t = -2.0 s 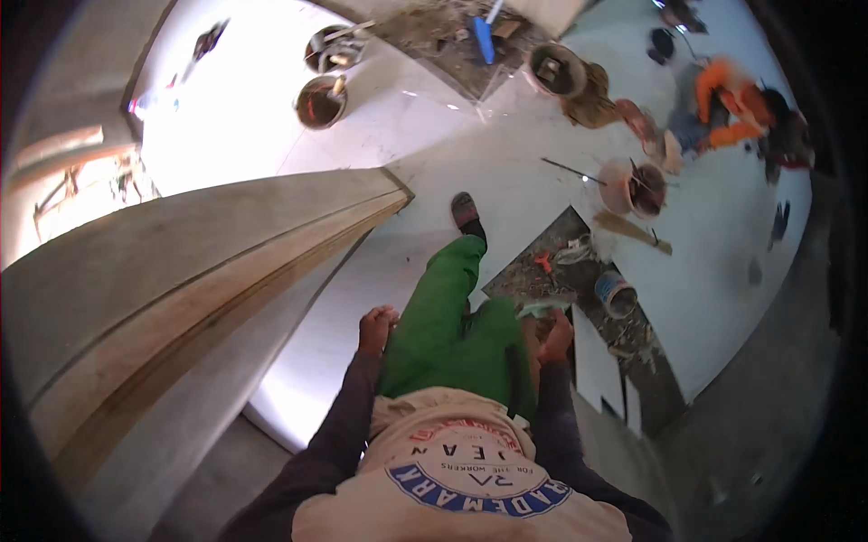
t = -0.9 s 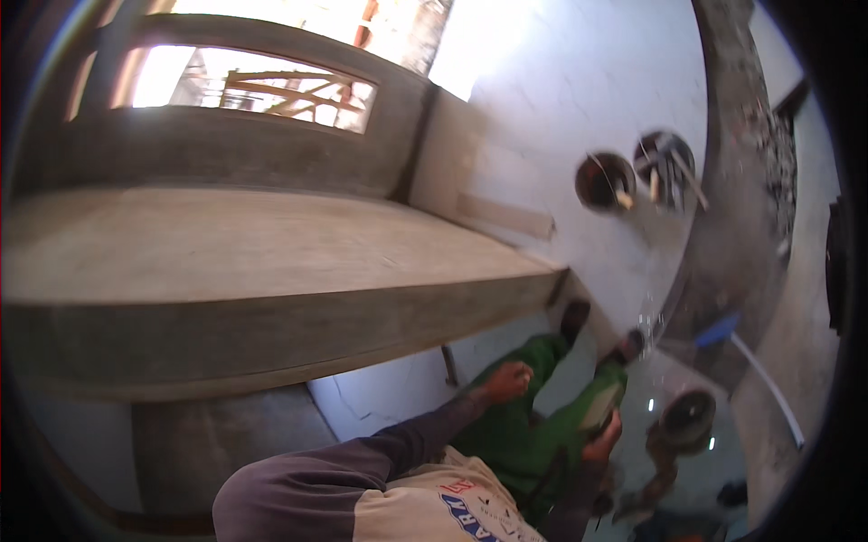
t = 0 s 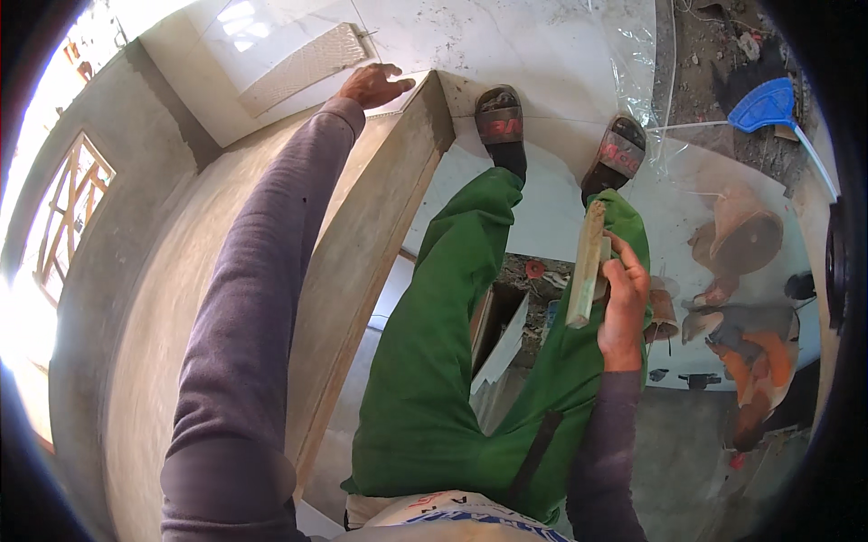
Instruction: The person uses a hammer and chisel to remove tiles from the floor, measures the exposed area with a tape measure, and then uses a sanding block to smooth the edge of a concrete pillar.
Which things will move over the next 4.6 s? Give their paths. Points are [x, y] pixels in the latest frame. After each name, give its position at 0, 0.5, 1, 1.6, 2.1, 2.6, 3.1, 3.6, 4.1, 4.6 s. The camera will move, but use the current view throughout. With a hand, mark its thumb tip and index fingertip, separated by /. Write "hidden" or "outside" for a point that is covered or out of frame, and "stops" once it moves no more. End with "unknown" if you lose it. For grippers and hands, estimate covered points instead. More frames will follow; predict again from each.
green sanding float block: [587, 264] [584, 259] [583, 257] [585, 257] [586, 256] [590, 257] [590, 259] [591, 256] [551, 253] [575, 275]
small square white tile: [393, 95] [372, 103] [370, 103] [385, 99] [384, 102] [398, 99] [377, 95] [284, 93] [337, 39] hidden
left hand: [416, 83]/[398, 72] [417, 91]/[414, 88] [412, 93]/[406, 92] [395, 97]/[400, 92] [401, 99]/[376, 102] [427, 90]/[397, 89] [397, 92]/[381, 86] [251, 99]/[252, 90] [234, 65]/[249, 35] [701, 98]/[689, 62]
right hand: [607, 262]/[597, 234] [606, 254]/[599, 226] [605, 257]/[599, 228] [607, 257]/[600, 228] [610, 253]/[603, 225] [611, 253]/[604, 226] [612, 258]/[605, 228] [612, 257]/[605, 226] [568, 244]/[565, 232] [589, 255]/[580, 242]

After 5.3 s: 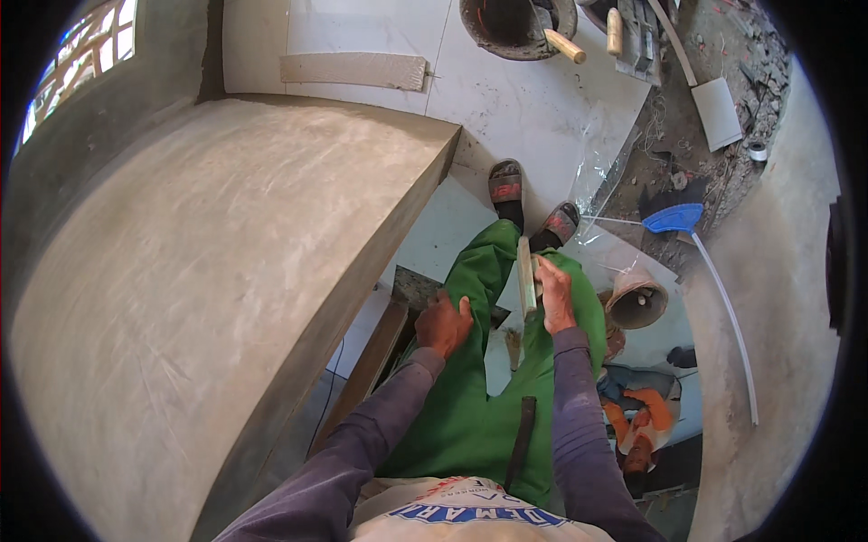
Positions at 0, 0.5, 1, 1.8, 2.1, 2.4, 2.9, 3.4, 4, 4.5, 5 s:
green sanding float block: [526, 276] [530, 235] [527, 241] [496, 242] [529, 218] [528, 224] [549, 249] [503, 210] [490, 130] [468, 114] [465, 117]
mortar bucket with a trowel: [517, 18] [517, 18] [517, 18] [699, 151] [709, 135] [700, 121] stops
left hand: [466, 301]/[444, 298] [492, 118]/[488, 121] [490, 14]/[502, 27] [721, 194]/[719, 213] [732, 168]/[729, 173] [711, 162]/[703, 162] [500, 281]/[485, 277] [504, 299]/[493, 300] [532, 200]/[534, 201] [486, 194]/[489, 190] [459, 203]/[472, 207]
right hand: [540, 268]/[531, 257] [538, 218]/[535, 209] [536, 222]/[535, 229] [506, 239]/[517, 232] [544, 214]/[546, 207] [537, 225]/[539, 212] [554, 224]/[547, 226] [504, 191]/[500, 200] [483, 118]/[485, 120] [463, 103]/[457, 103] [457, 106]/[451, 105]

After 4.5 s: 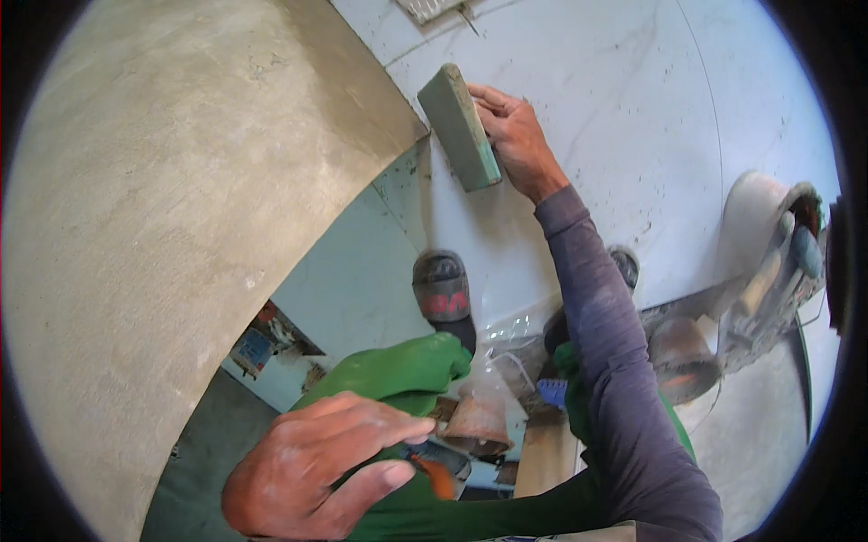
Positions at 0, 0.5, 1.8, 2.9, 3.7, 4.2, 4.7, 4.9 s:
green sanding float block: [458, 127] [450, 130] [422, 129] [420, 98] [428, 102] [379, 26] [415, 76] [480, 73]
left hand: [412, 470]/[416, 416] [327, 365]/[349, 349] [311, 414]/[354, 399] [311, 405]/[357, 393] [314, 398]/[355, 389] [332, 373]/[369, 367] [368, 333]/[392, 339] [422, 253]/[430, 257]
right hand: [470, 106]/[455, 95] [458, 105]/[446, 93] [398, 93]/[394, 87] [405, 44]/[396, 32] [427, 74]/[420, 61] outside [419, 49]/[406, 37] [488, 53]/[467, 34]

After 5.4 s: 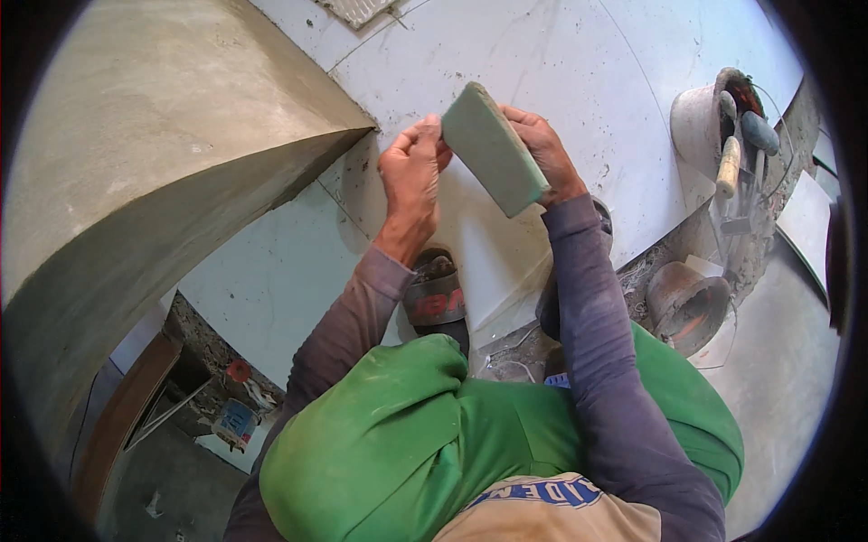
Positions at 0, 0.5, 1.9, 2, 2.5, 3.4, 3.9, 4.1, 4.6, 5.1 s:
green sanding float block: [494, 149] [476, 163] [331, 196] [338, 168] [345, 205] [467, 200] [423, 147] [399, 142] [404, 112] [371, 72]
left hand: [440, 118]/[447, 124] [434, 125]/[442, 131] [329, 337]/[318, 354] [331, 339]/[320, 359] [325, 339]/[316, 359] [416, 182]/[414, 177] [403, 225]/[410, 240] stops
right hand: [501, 119]/[478, 116] [482, 134]/[467, 132] [355, 187]/[367, 164] [364, 170]/[376, 149] [364, 200]/[370, 182] [459, 162]/[448, 179] [426, 119]/[411, 118] [401, 114]/[389, 116] [406, 83]/[394, 81] [389, 35]/[380, 35]

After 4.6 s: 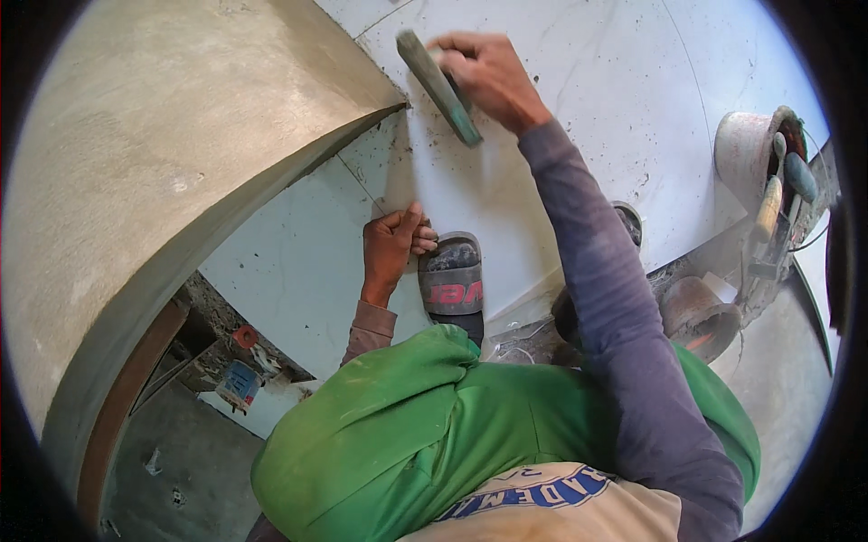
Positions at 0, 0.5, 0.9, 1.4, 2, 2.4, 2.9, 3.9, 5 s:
green sanding float block: [438, 89] [405, 41] [405, 151] [373, 167] [365, 153] [367, 153] [350, 192] [482, 217] [496, 118]
left hand: [419, 204]/[429, 223] [423, 207]/[431, 218] [371, 225]/[381, 228] [353, 235]/[372, 248] [353, 233]/[373, 246] [349, 235]/[371, 248] [355, 238]/[373, 245] [425, 190]/[424, 179] [457, 160]/[465, 174]
right hand: [444, 58]/[429, 53] [429, 2]/[417, 1] [432, 139]/[431, 126] [398, 159]/[397, 146] [395, 148]/[397, 135] [393, 150]/[395, 139] [380, 180]/[381, 168] [460, 181]/[460, 194] [515, 99]/[489, 101]

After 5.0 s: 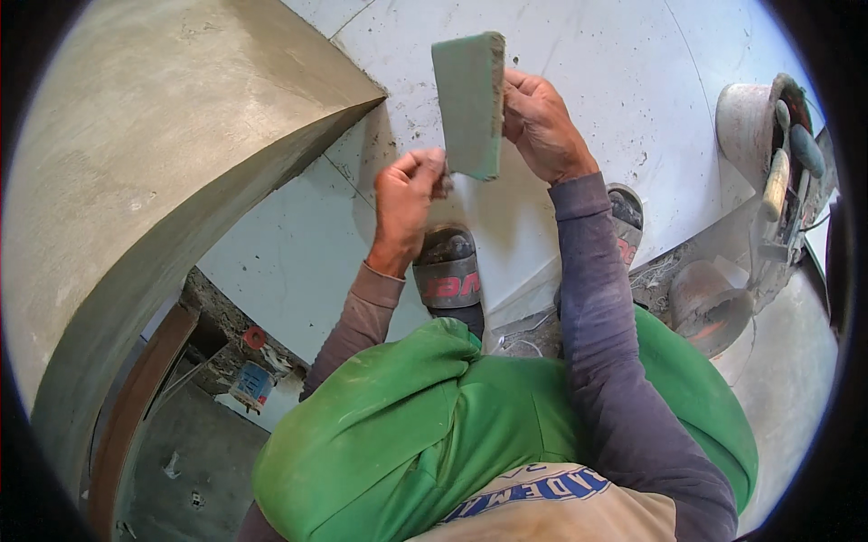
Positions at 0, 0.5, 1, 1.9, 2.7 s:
green sanding float block: [469, 104] [369, 61] [364, 67] hidden hidden
left hand: [437, 150]/[448, 164] [462, 170]/[470, 197] [462, 171]/[469, 199] [466, 181]/[470, 196] [393, 273]/[382, 253]
right hand: [486, 82]/[462, 87] [374, 33]/[370, 39] [360, 32]/[369, 35] outside unknown

